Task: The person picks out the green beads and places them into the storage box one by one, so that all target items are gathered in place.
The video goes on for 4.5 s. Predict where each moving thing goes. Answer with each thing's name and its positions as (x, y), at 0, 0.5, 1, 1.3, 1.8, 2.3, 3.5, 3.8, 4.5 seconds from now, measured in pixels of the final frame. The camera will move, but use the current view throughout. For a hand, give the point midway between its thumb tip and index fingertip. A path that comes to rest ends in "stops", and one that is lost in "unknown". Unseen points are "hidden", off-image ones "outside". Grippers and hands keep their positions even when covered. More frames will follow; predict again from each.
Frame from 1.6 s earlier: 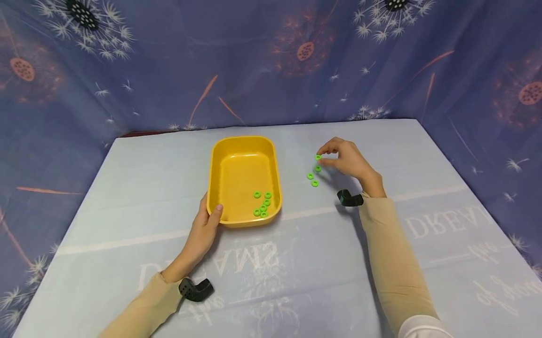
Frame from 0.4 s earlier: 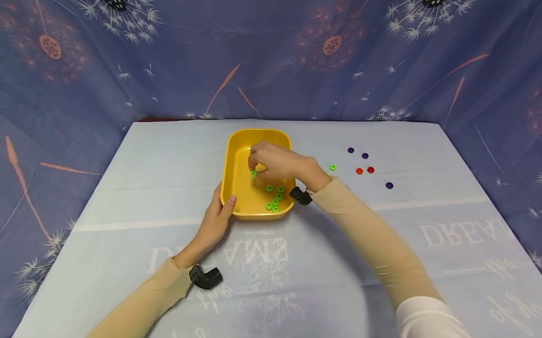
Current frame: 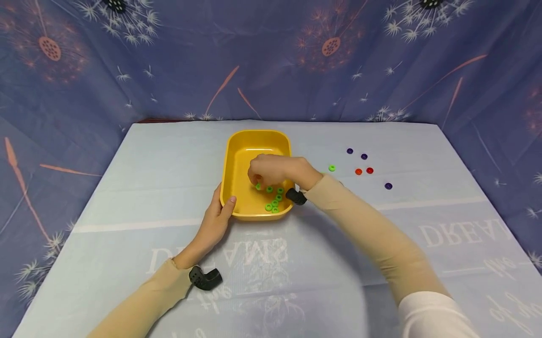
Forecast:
green ring bead: (258, 187) (261, 200) (265, 200) stops
right hand: (258, 187) (260, 198) (259, 197) (271, 165) (353, 149) (357, 158) (336, 164) stops

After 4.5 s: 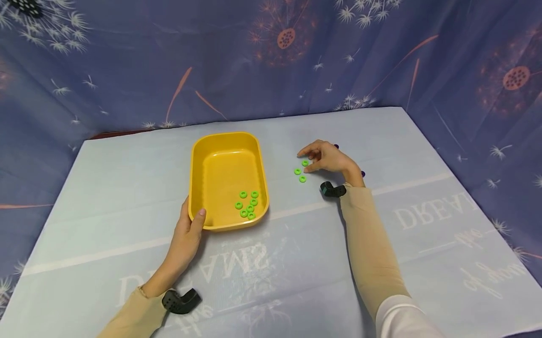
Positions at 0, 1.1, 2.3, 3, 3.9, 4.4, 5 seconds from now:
green ring bead: (305, 163) (304, 162) (270, 147) (246, 166) hidden hidden hidden
right hand: (303, 163) (306, 163) (267, 150) (244, 170) (243, 185) stops

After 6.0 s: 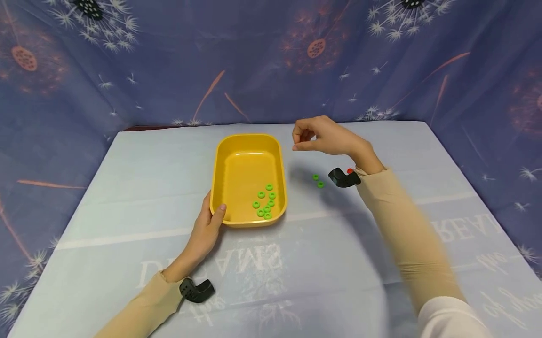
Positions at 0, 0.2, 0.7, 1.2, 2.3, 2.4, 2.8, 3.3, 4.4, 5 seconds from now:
green ring bead: (320, 185) (320, 185) (320, 185) (320, 185) (323, 183) (323, 183) (322, 183) (322, 183) (297, 157) (241, 172)
right hand: (297, 147) (309, 150) (311, 168) (321, 177) (321, 185) (321, 186) (321, 186) (320, 186) (295, 161) (240, 177)

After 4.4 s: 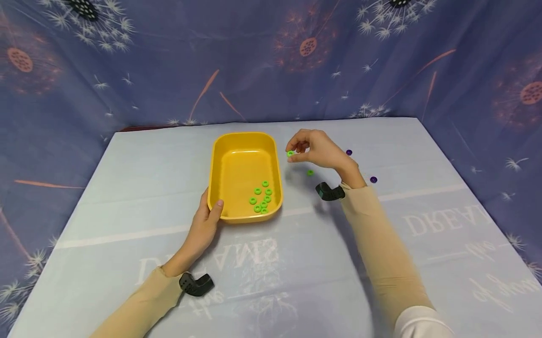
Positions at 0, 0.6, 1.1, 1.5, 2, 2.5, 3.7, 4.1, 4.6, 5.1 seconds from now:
green ring bead: (290, 153) (236, 169) (238, 178) (239, 185) (240, 193) stops
right hand: (289, 157) (235, 174) (233, 190) (234, 192) (236, 176) (291, 150) (312, 164) (312, 168) (310, 173) (310, 175)

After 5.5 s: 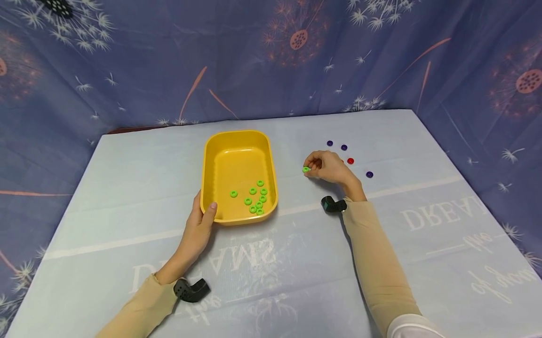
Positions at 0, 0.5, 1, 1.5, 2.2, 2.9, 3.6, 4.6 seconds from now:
green ring bead: (306, 169) (305, 169) (304, 166) (292, 155) (247, 148) (226, 173) (234, 184) hidden
right hand: (306, 172) (306, 172) (304, 169) (292, 158) (246, 152) (225, 174) (234, 183) unknown

